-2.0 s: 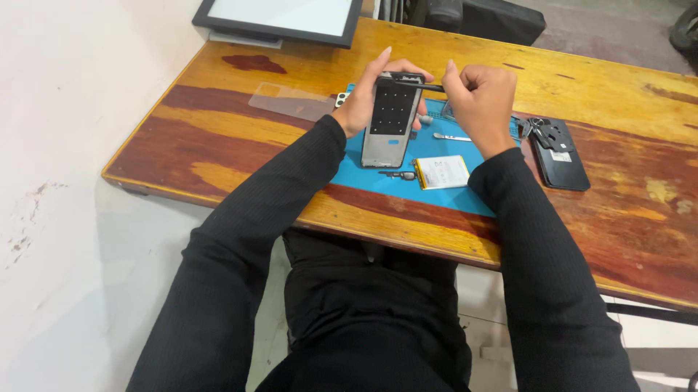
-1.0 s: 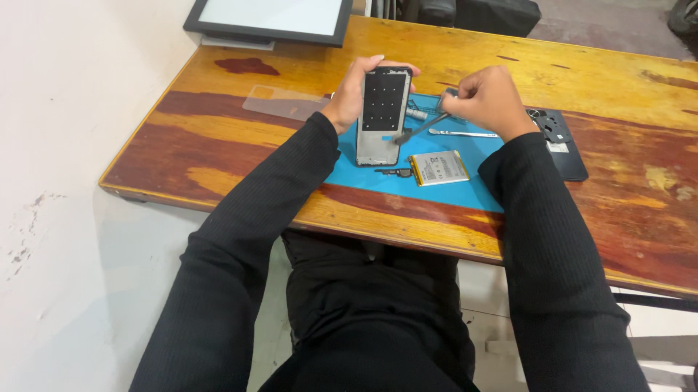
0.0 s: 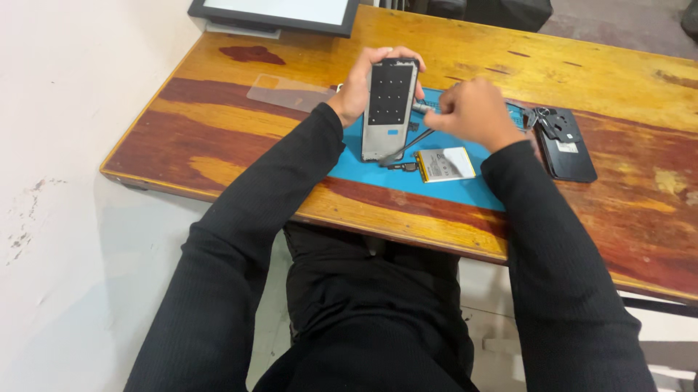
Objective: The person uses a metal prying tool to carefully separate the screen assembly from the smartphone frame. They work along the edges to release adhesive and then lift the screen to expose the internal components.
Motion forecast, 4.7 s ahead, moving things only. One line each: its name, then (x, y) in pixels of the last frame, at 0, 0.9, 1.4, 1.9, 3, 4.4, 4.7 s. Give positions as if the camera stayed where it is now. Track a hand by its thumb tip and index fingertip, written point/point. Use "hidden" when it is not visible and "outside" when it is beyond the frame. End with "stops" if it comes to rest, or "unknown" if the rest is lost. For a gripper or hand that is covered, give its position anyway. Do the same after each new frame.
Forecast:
opened smartphone frame: (389, 110) (391, 107) (392, 107) (393, 107) (396, 105) (401, 99) (402, 99)
black cleaning brush: (414, 140) (417, 141) (424, 134) (418, 133) (411, 103) (460, 79) (461, 58)
left hand: (381, 46)/(421, 69) (382, 38)/(419, 66) (380, 38)/(418, 66) (380, 36)/(419, 66) (382, 46)/(426, 68) (389, 45)/(394, 58) (408, 67)/(403, 59)
right hand: (431, 115)/(449, 121) (438, 117)/(454, 120) (436, 112)/(454, 119) (435, 111)/(456, 118) (452, 77)/(461, 98) (486, 63)/(507, 95) (487, 57)/(504, 86)

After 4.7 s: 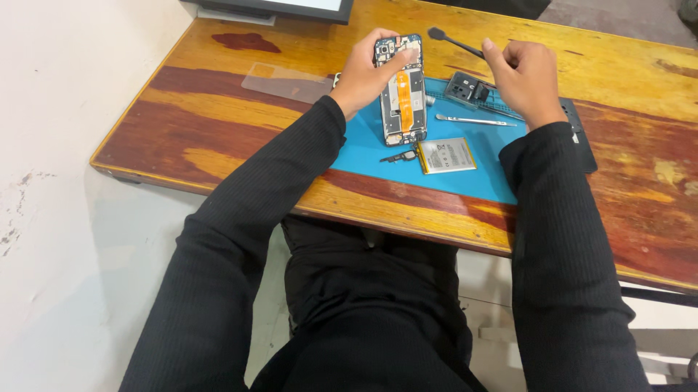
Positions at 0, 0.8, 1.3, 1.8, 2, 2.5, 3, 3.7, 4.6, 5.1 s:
opened smartphone frame: (401, 90) (382, 88) stops
black cleaning brush: (466, 47) (475, 109) stops
flat metal prying tool: (476, 121) (449, 115) (467, 71) (447, 103) (442, 100) (490, 60) (478, 63) stops
right hand: (488, 46)/(506, 76) (458, 125)/(453, 113) (473, 62)/(479, 60) (453, 107)/(466, 104) (439, 102)/(454, 110) (498, 60)/(523, 88) (482, 62)/(502, 79) (476, 62)/(502, 84) (476, 64)/(497, 78) (477, 63)/(495, 77)

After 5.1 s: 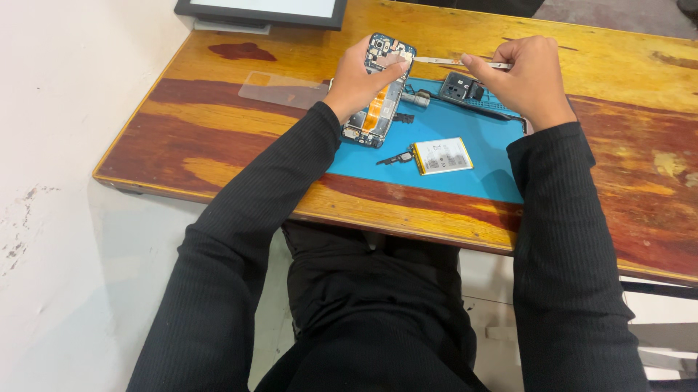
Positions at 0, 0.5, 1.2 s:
right hand: (468, 60)/(488, 74) (464, 61)/(494, 86) (457, 67)/(491, 97)

